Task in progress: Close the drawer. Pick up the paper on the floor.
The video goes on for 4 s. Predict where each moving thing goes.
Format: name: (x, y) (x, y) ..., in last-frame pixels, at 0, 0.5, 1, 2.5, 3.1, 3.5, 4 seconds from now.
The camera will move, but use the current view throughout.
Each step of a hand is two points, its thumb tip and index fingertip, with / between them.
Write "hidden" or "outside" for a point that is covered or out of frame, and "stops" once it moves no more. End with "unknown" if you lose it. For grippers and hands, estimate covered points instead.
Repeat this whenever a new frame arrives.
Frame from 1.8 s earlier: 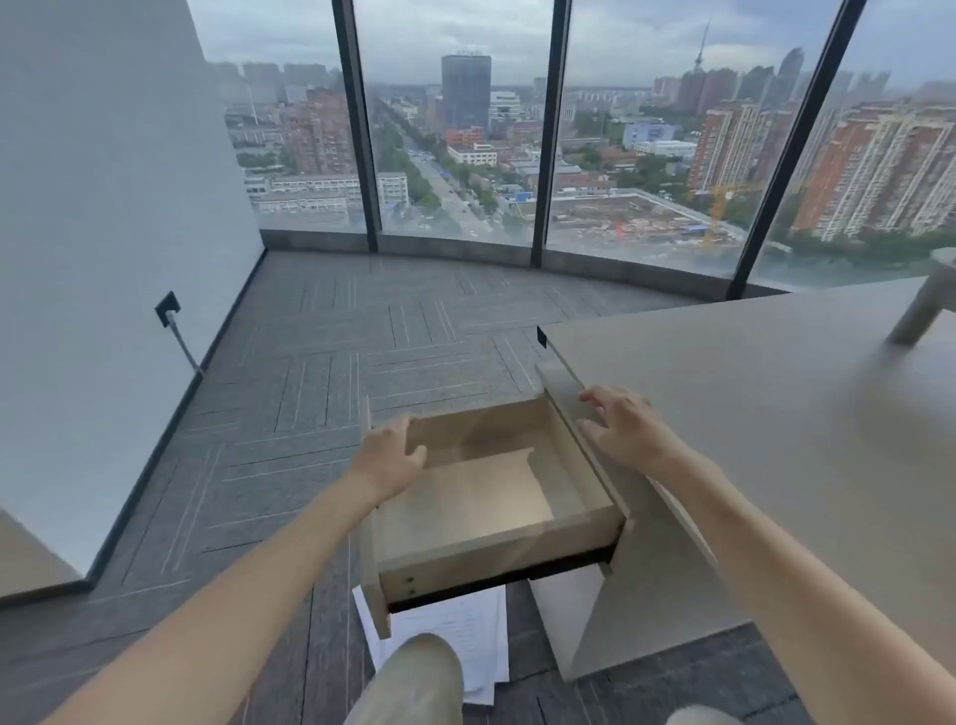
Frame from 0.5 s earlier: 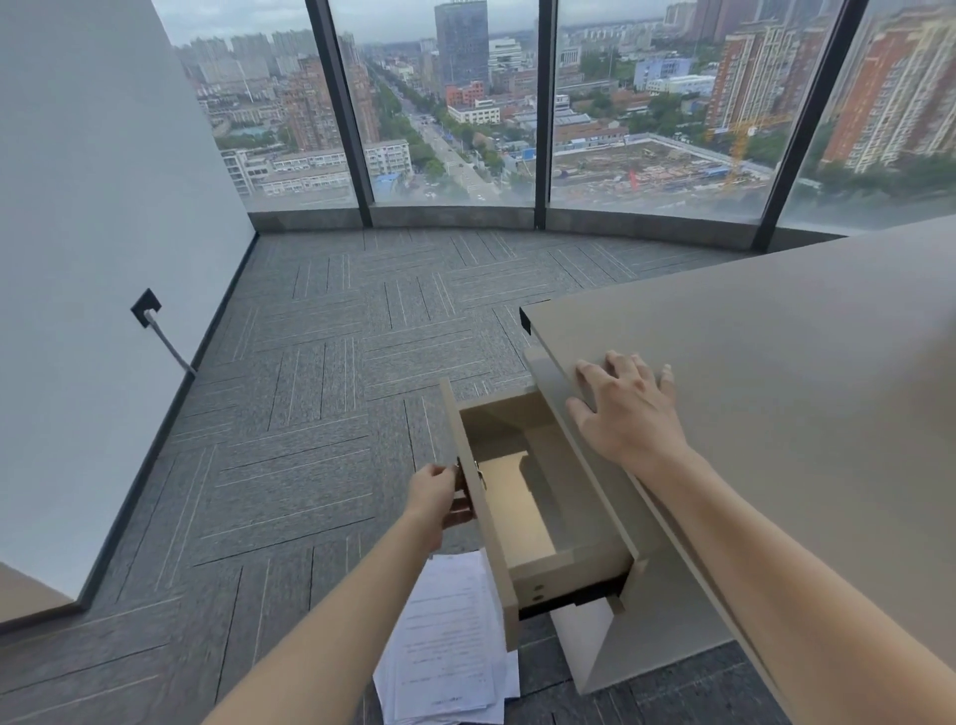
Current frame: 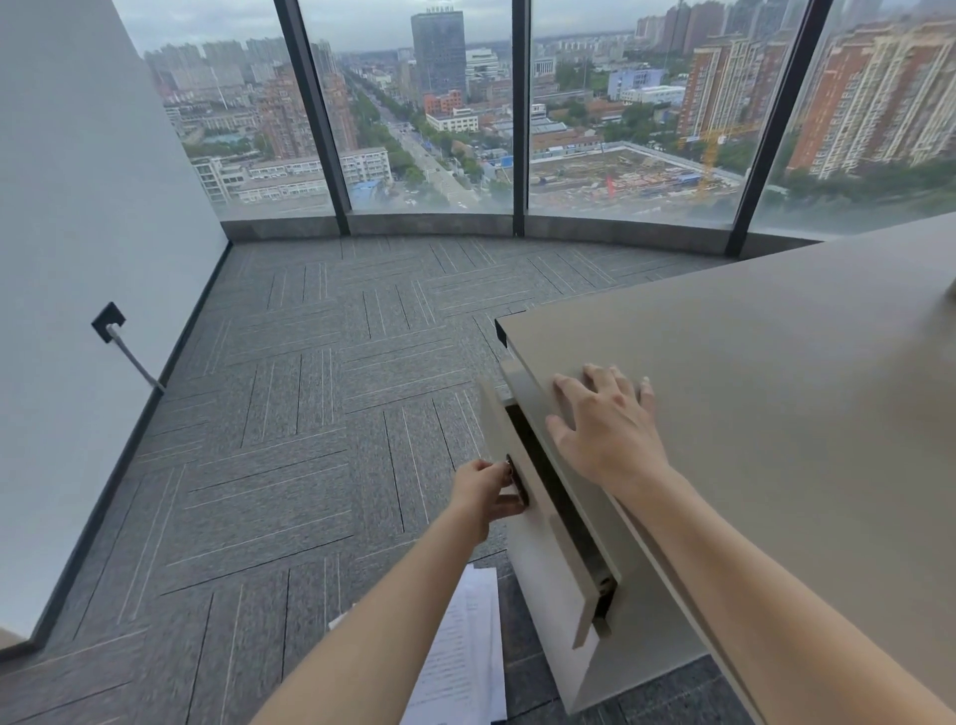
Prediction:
beige desk drawer with black lock: (541, 505) (560, 505) (562, 500) (537, 483) stops
stack of printed white paper: (456, 652) (456, 652) (456, 652) (456, 652) (456, 652) (456, 652) (430, 675)
left hand: (514, 468)/(511, 474) (543, 454)/(537, 463) (536, 464)/(542, 471) (316, 589)/(319, 586) (322, 623)/(319, 625) (355, 640)/(352, 649) (357, 685)/(354, 679)
right hand: (551, 413)/(556, 376) (551, 414)/(557, 382) (552, 413)/(556, 380) (396, 586)/(420, 537) (402, 594)/(418, 578) (434, 612)/(448, 603) (452, 643)/(478, 614)

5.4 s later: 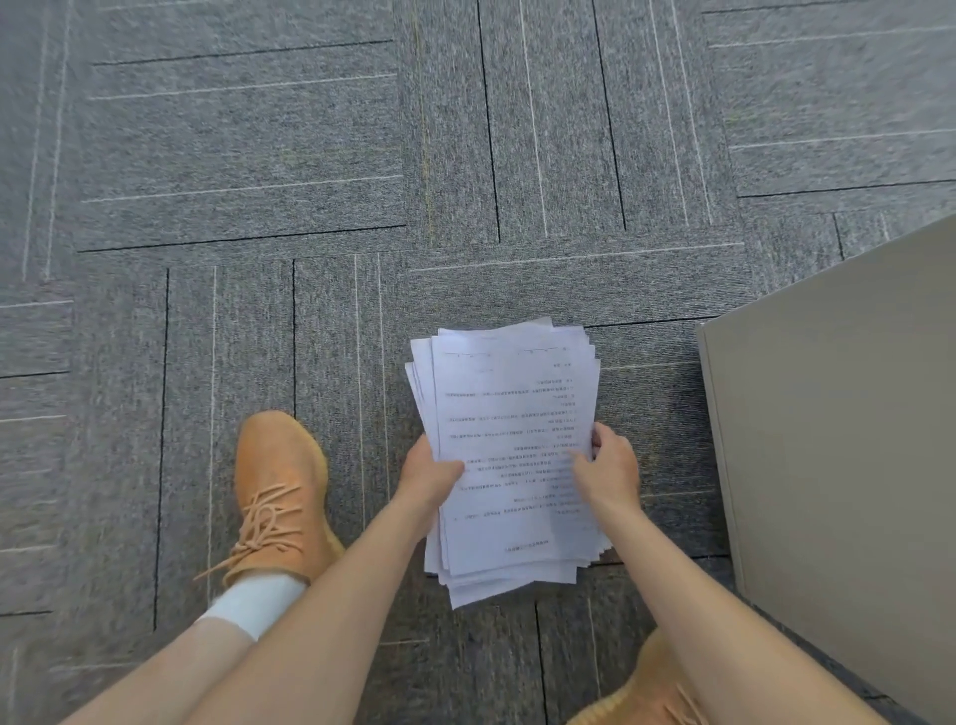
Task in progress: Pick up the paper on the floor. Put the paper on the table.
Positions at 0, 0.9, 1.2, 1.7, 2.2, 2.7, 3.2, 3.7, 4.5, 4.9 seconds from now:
stack of printed white paper: (508, 456) (639, 88) hidden hidden hidden hidden hidden hidden hidden hidden
left hand: (462, 468)/(461, 435) (317, 125)/outside unknown
right hand: (576, 452)/(578, 437) outside unknown

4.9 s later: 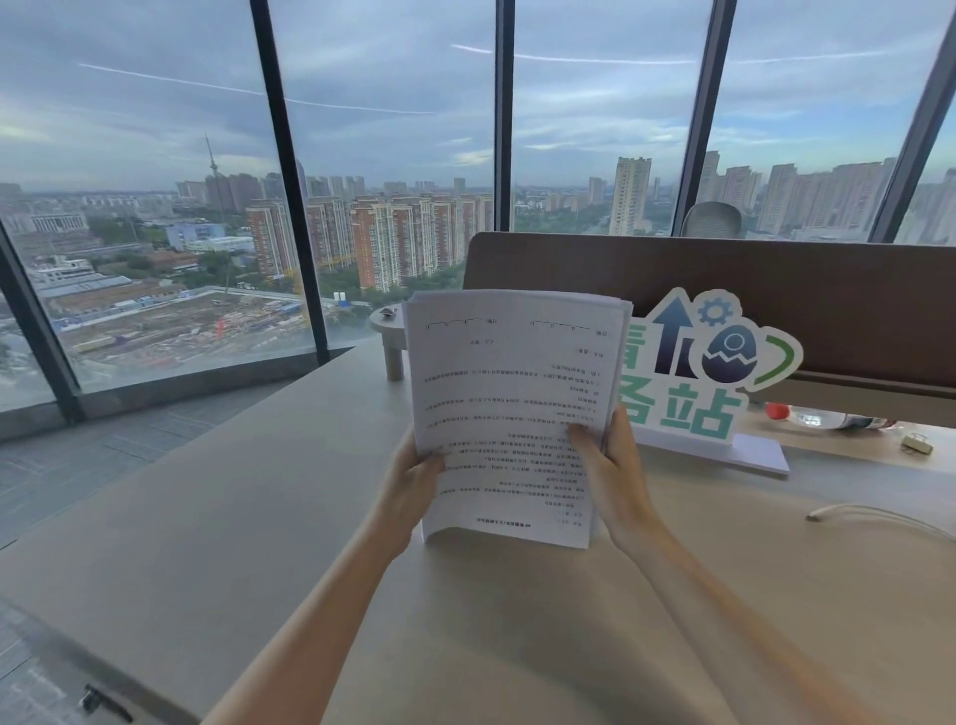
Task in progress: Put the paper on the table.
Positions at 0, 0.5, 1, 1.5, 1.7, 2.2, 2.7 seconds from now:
stack of printed white paper: (512, 416) (510, 416) (474, 414) (387, 447) (369, 456) (358, 427) (360, 421)
left hand: (440, 467)/(462, 426) (436, 461)/(451, 431) (405, 457)/(411, 452) (310, 453)/(314, 439) (300, 452)/(311, 443) (295, 423)/(298, 412) (295, 417)/(308, 402)
right hand: (572, 431)/(575, 415) (572, 436)/(569, 409) (543, 425)/(538, 404) (449, 448)/(433, 444) (423, 451)/(415, 441) (411, 431)/(396, 426) (406, 428)/(408, 420)

